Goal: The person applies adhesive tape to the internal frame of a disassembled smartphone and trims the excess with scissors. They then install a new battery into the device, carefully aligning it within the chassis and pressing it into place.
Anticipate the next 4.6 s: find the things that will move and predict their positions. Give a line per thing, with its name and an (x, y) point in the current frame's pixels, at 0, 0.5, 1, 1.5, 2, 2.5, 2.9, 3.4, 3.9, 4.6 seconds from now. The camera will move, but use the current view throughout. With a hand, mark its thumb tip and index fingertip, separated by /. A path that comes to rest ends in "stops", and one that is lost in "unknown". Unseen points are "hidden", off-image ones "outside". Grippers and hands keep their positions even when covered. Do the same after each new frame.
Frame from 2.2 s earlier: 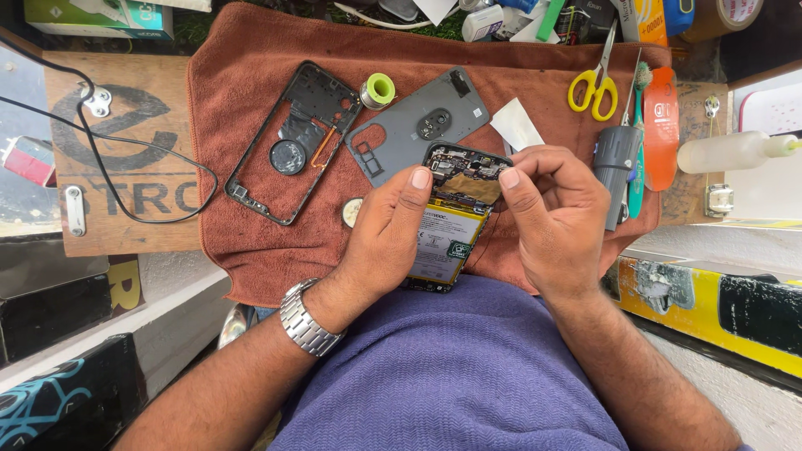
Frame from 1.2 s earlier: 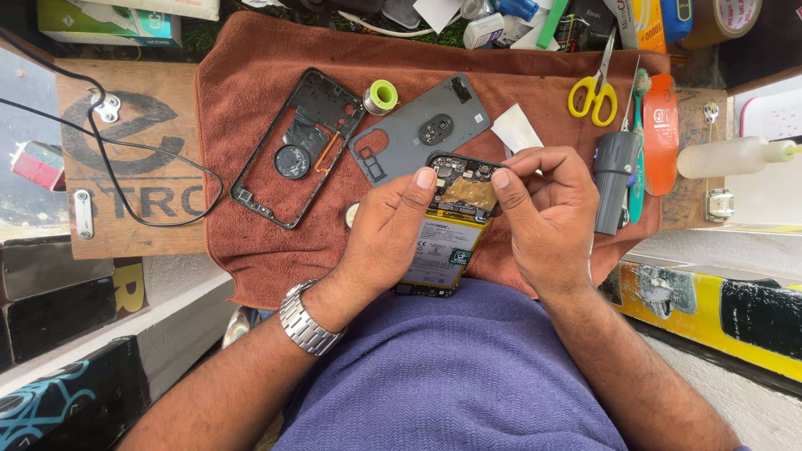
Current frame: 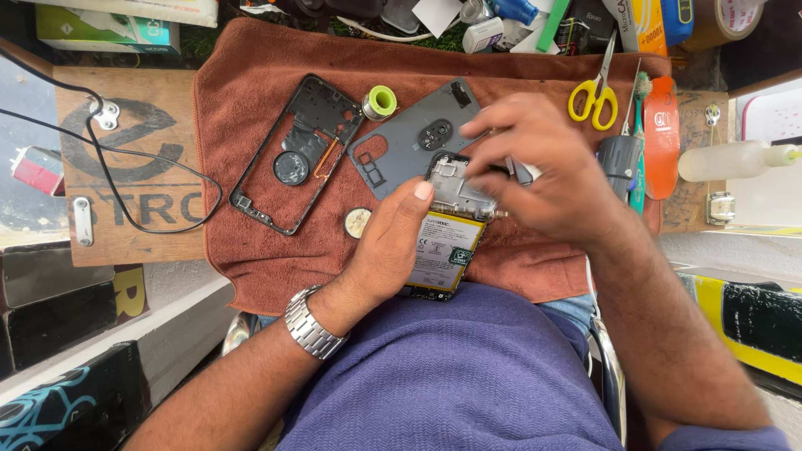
opened smartphone chassis with battery: (449, 227) (449, 228) (451, 231) (445, 229) (442, 235) (461, 227) (437, 223) stops
phone motherboard with copper shield: (510, 168) (463, 188) (462, 197) (456, 199) (453, 209) (473, 193) (446, 185) (443, 187) (442, 189) (430, 188)
tiny black camera module: (514, 177) (547, 170) (550, 159) (550, 159) (550, 159) (550, 159) (547, 157) (544, 154) (523, 176) (430, 184)
left hand: (420, 186)/(455, 195) (421, 183)/(447, 197) (430, 183)/(452, 190) (431, 184)/(448, 193) (441, 189)/(449, 203) (447, 199)/(458, 179) (446, 197)/(435, 179) (439, 200)/(425, 181) (440, 204)/(424, 190) (441, 209)/(422, 193)
right hand: (482, 177)/(480, 163) (553, 177)/(555, 165) (488, 201)/(479, 181) (491, 202)/(471, 186) (475, 216)/(468, 195) (484, 194)/(483, 183) (526, 165)/(533, 152) (542, 162)/(552, 165) (517, 174)/(525, 164) (436, 188)/(445, 177)

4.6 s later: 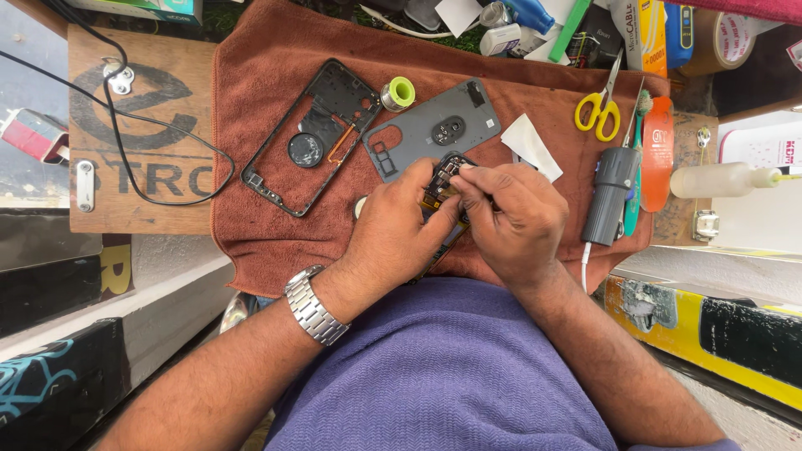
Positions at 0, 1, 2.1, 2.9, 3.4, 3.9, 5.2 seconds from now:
opened smartphone chassis with battery: (449, 215) (473, 227) (445, 217) (446, 218) (436, 214) (437, 220) (408, 196)
phone motherboard with copper shield: (450, 179) (497, 197) (454, 175) (449, 174) (436, 164) (439, 171) (393, 137)
left hand: (459, 201)/(440, 184) (467, 207)/(472, 176) (423, 171)/(417, 168) (451, 179)/(445, 157) (443, 170)/(435, 152) (451, 179)/(440, 159) (400, 141)/(389, 127)
right hand: (456, 180)/(467, 169) (482, 201)/(487, 183) (485, 205)/(478, 170) (488, 194)/(471, 186) (483, 197)/(473, 189) (477, 201)/(476, 196) (453, 221)/(448, 212)

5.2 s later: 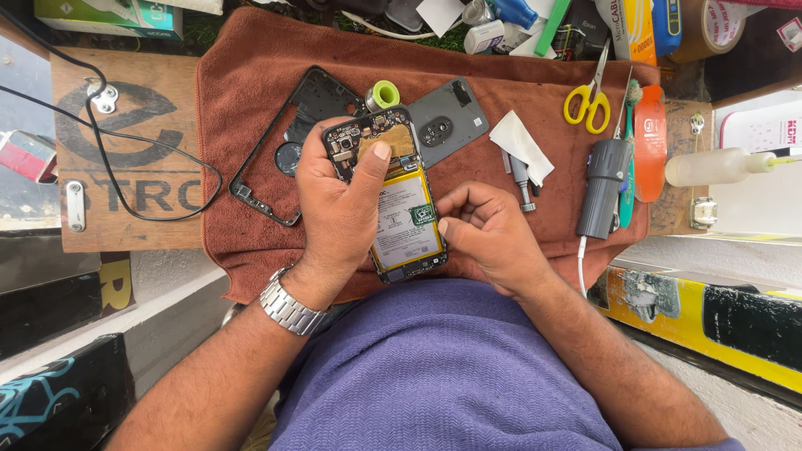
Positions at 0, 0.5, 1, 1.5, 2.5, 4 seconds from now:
opened smartphone chassis with battery: (393, 200) (394, 199) (385, 191) (384, 188) (375, 185) (381, 193)
phone motherboard with copper shield: (375, 142) (376, 142) (357, 133) (352, 129) (341, 126) (354, 136)
left hand: (382, 146)/(371, 132) (383, 146)/(372, 132) (364, 139)/(349, 128) (355, 134)/(343, 124) (346, 132)/(333, 123) (361, 137)/(350, 129)
right hand: (442, 223)/(437, 214) (446, 224)/(440, 215) (443, 229)/(429, 199) (446, 224)/(430, 208) (444, 224)/(425, 205) (442, 232)/(439, 220)

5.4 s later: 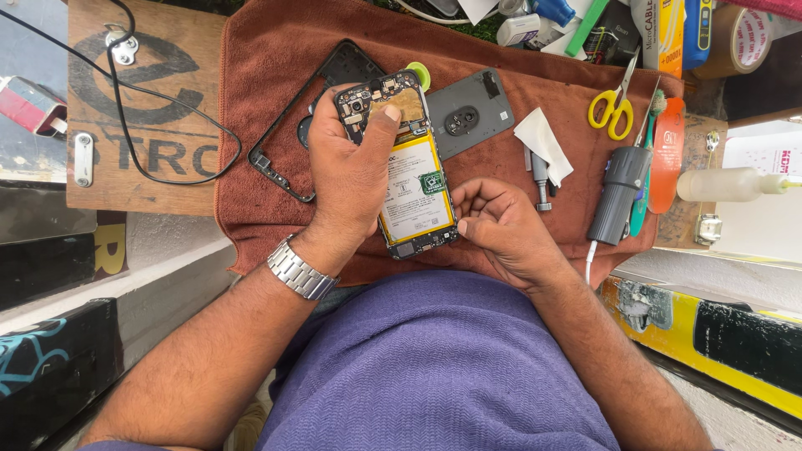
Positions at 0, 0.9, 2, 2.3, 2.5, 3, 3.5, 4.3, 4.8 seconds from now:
opened smartphone chassis with battery: (405, 170) (401, 166) (422, 192) (414, 182) (414, 181) (429, 199) (429, 200) (428, 199) (430, 193)
phone motherboard with copper shield: (385, 106) (376, 103) (423, 131) (407, 120) (408, 120) (437, 147) (437, 148) (437, 145) (433, 137)
left hand: (392, 108)/(379, 99) (385, 107)/(369, 98) (428, 134)/(419, 116) (416, 123)/(405, 108) (417, 124)/(406, 108) (443, 151)/(431, 131) (442, 154)/(432, 134) (446, 154)/(434, 132) (438, 143)/(416, 123)
right hand: (459, 222)/(451, 201) (463, 214)/(452, 193) (462, 219)/(462, 228) (463, 213)/(454, 194) (459, 218)/(452, 194) (455, 230)/(456, 213) (459, 230)/(459, 219) (462, 223)/(463, 210) (466, 212)/(466, 199)

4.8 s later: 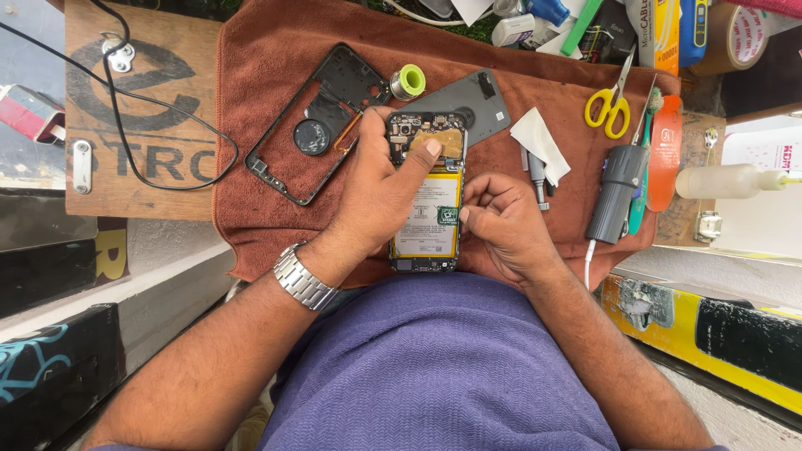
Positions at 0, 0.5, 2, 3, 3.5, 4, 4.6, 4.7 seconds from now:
opened smartphone chassis with battery: (426, 194) (424, 197) (448, 171) (451, 171) (461, 178) (457, 173) (466, 181) (463, 181)
phone motherboard with copper shield: (429, 139) (428, 142) (464, 122) (468, 122) (482, 133) (476, 126) (487, 144) (484, 140)
left hand: (434, 145)/(411, 125) (434, 146)/(412, 126) (467, 209)/(420, 90) (468, 208)/(421, 90) (468, 216)/(432, 98) (470, 214)/(430, 95) (470, 225)/(448, 108) (470, 221)/(447, 106)
right hand: (462, 213)/(462, 200) (459, 216)/(460, 203) (474, 197)/(471, 196) (474, 202)/(471, 195) (478, 204)/(476, 199) (484, 200)/(483, 196) stops

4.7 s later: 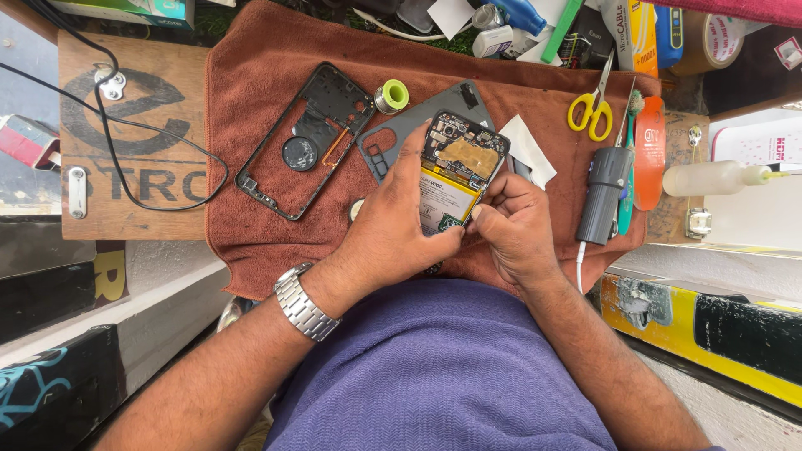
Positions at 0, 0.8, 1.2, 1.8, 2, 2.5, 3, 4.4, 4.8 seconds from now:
phone motherboard with copper shield: (466, 149) (472, 158) (466, 153) (465, 150) (466, 151) (463, 153) (475, 160) (474, 167) (466, 156)
left hand: (458, 228)/(428, 118) (464, 225)/(432, 124) (463, 223)/(426, 122) (460, 221)/(423, 120) (462, 222)/(426, 120) (468, 214)/(428, 123) (469, 219)/(432, 125) (464, 223)/(435, 130) (462, 219)/(427, 126)
right hand: (476, 210)/(475, 199) (477, 211)/(471, 198) (480, 205)/(476, 205) (476, 204)/(474, 203) (476, 205)/(475, 205) (475, 205)/(476, 209) (481, 207)/(476, 207) (487, 198)/(480, 186) (491, 187)/(481, 184)

